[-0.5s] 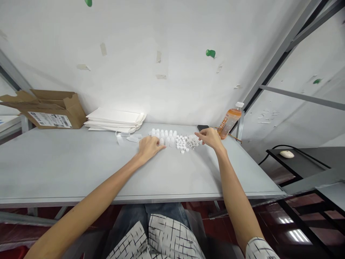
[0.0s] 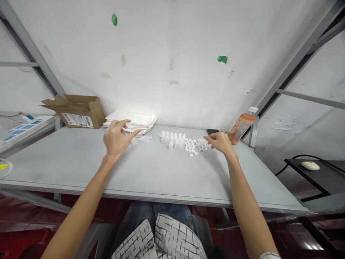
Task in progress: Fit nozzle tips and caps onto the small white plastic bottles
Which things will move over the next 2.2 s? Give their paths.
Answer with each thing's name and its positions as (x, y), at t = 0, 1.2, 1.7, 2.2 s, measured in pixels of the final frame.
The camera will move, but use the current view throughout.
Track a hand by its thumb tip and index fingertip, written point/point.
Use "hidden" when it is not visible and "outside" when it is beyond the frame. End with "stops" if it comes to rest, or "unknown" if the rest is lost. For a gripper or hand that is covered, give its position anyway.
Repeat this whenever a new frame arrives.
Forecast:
left hand: (140, 129)/(131, 123) (183, 144)/(180, 149) (182, 139)/(179, 146) (181, 136)/(176, 146)
right hand: (205, 137)/(208, 144) (181, 138)/(186, 144) (181, 137)/(187, 146) (180, 139)/(180, 139)

